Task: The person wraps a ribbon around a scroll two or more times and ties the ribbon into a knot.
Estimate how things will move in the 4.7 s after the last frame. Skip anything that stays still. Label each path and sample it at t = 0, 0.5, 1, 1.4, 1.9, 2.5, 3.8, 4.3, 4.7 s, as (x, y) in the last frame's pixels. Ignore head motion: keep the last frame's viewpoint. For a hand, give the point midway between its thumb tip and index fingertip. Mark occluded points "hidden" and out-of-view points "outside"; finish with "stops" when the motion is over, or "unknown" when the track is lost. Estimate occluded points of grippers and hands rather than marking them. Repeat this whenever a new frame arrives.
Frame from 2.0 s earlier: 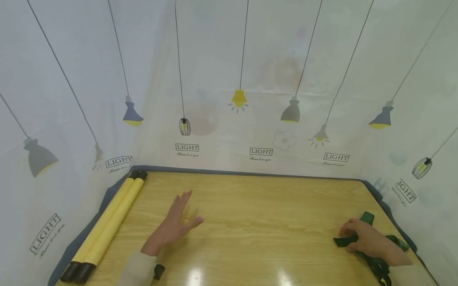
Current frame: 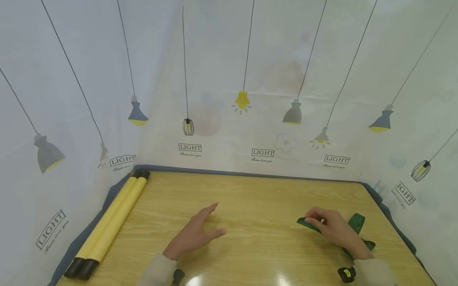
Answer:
green ribbon: (354, 230) (352, 233) (339, 236) (328, 238) (326, 238) (326, 236) (297, 231) (293, 231) (285, 226)
left hand: (222, 212) (231, 212) (241, 216) (251, 221) (256, 227) (251, 225) (211, 210) (194, 209) (183, 209)
right hand: (302, 216) (290, 216) (273, 218) (261, 224) (257, 227) (266, 232) (316, 234) (323, 231) (326, 230)

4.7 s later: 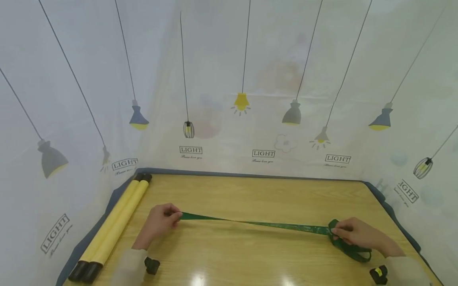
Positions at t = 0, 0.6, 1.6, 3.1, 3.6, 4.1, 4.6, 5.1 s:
green ribbon: (286, 226) (285, 229) (278, 233) stops
yellow scroll with black ends: (117, 222) (117, 222) (117, 222) hidden (121, 220) (137, 220) (159, 221) (186, 224)
left hand: (185, 211) (180, 213) (179, 219) unknown

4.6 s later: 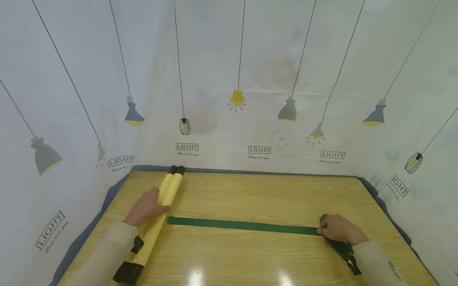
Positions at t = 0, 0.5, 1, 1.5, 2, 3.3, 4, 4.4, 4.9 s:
yellow scroll with black ends: (155, 218) (182, 220) (211, 222) (238, 225) (251, 227) stops
left hand: (167, 197) (191, 197) (216, 196) (242, 200) (253, 203) (239, 202) (206, 214) (203, 219) (199, 218)

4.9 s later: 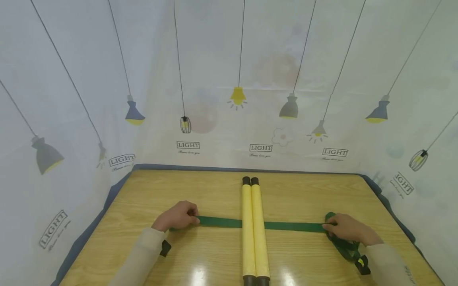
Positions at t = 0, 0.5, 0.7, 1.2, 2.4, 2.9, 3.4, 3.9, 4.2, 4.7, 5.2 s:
left hand: (200, 216) (186, 212) (176, 211) (151, 209) (125, 204) (169, 203) (203, 215) (209, 218) (208, 217) (213, 200) (226, 187)
right hand: (321, 227) (330, 220) (335, 222) (345, 220) unknown

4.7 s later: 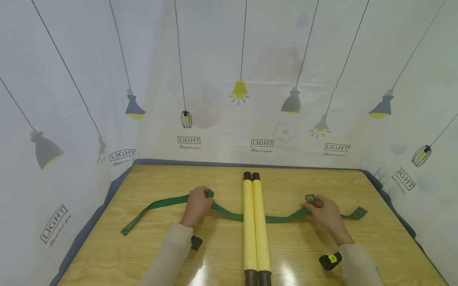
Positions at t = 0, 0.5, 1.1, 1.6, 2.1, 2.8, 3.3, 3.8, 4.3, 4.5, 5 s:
green ribbon: (269, 219) (269, 217) (269, 216) (269, 214) (269, 214) (254, 204) (257, 205) (256, 206) (257, 207) (256, 207) (255, 201)
left hand: (214, 196) (228, 183) (244, 185) (254, 190) (260, 193) (254, 190) (249, 180) (253, 185) (254, 197) (250, 196) (240, 189)
right hand: (302, 198) (295, 187) (279, 184) (265, 183) (259, 190) (261, 197) (264, 198) (259, 197) (264, 191) (264, 191) (272, 196)

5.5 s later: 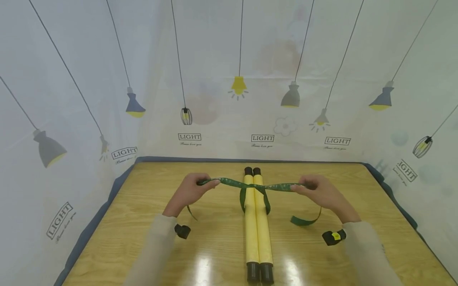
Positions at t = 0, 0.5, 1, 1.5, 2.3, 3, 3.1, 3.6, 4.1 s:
green ribbon: (254, 187) (254, 196) (255, 204) stops
left hand: (218, 184) (198, 185) (187, 192) (183, 203) (168, 202) (149, 206) (159, 203) (211, 206) (232, 214)
right hand: (293, 188) (311, 192) (324, 199) (325, 205) (345, 202) (367, 201) (367, 201) (356, 202) (365, 204)

